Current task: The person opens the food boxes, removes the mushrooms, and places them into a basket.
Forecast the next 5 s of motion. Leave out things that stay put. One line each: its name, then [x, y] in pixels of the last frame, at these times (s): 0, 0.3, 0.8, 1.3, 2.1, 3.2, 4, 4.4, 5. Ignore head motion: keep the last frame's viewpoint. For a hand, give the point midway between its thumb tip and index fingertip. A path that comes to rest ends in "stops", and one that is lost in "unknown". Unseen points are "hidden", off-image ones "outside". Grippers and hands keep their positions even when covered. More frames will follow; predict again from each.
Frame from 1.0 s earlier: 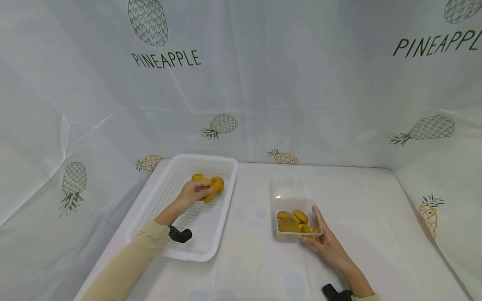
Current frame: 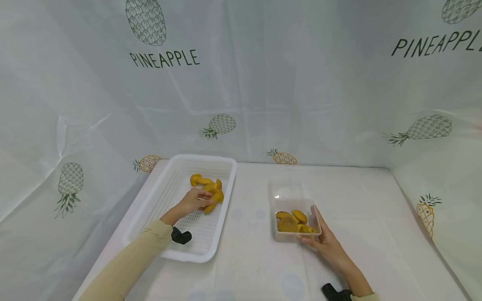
yellow mushroom: [288, 225] [288, 225] [288, 225] [288, 225] [288, 225] [289, 224] [292, 217] [291, 214] [278, 205]
left hand: [212, 201] [211, 201] [211, 185] [241, 182] [290, 212] [294, 230] [297, 218] [295, 207] [278, 194]

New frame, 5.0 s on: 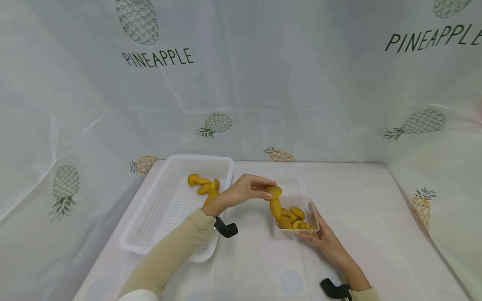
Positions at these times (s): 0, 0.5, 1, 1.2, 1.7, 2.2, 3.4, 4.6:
yellow mushroom: [276, 203] [245, 191] [215, 191] [210, 190] [197, 189] [193, 193] [195, 198] [196, 199]
left hand: [275, 192] [243, 181] [212, 181] [203, 180] [190, 180] [188, 185] [187, 189] [238, 174]

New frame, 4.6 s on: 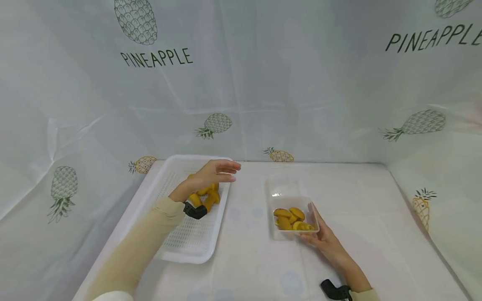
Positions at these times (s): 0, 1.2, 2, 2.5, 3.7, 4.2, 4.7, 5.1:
yellow mushroom: [303, 227] [303, 227] [303, 227] [306, 226] [306, 224] [307, 221] [301, 205] [282, 192]
left hand: [237, 174] [312, 218] [317, 234] [316, 235] [317, 231] [316, 219] [301, 196] [277, 183]

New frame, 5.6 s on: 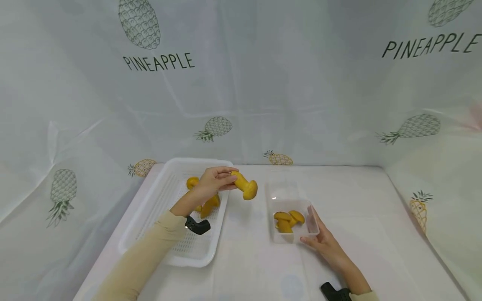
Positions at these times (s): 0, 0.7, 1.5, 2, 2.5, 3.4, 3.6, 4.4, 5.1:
yellow mushroom: [244, 185] [207, 203] [198, 216] stops
left hand: [237, 176] [200, 195] [191, 210] [188, 213] [186, 213] [211, 191] [226, 192] [282, 210] [293, 217]

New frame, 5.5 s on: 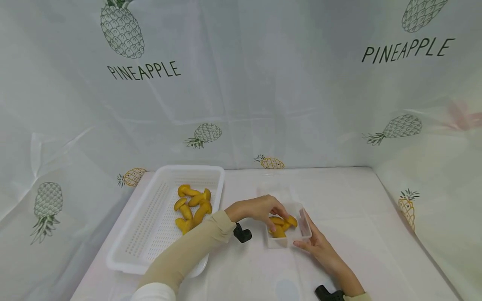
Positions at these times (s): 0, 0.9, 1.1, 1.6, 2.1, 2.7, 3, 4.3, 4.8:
yellow mushroom: [277, 228] [277, 228] [279, 226] [285, 219] [281, 212] [259, 205] [238, 201] [176, 229] [171, 235]
left hand: [285, 229] [283, 230] [284, 227] [284, 215] [279, 210] [255, 202] [233, 198] [171, 227] [167, 233]

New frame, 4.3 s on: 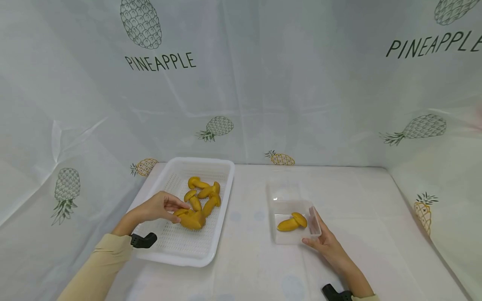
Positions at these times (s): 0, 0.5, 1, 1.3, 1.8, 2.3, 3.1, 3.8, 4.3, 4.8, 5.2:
yellow mushroom: [188, 220] [183, 226] stops
left hand: [182, 218] [178, 223] [179, 225] [179, 222] [186, 208] [215, 192] [269, 196] [303, 219] [311, 224] [310, 225] [308, 227]

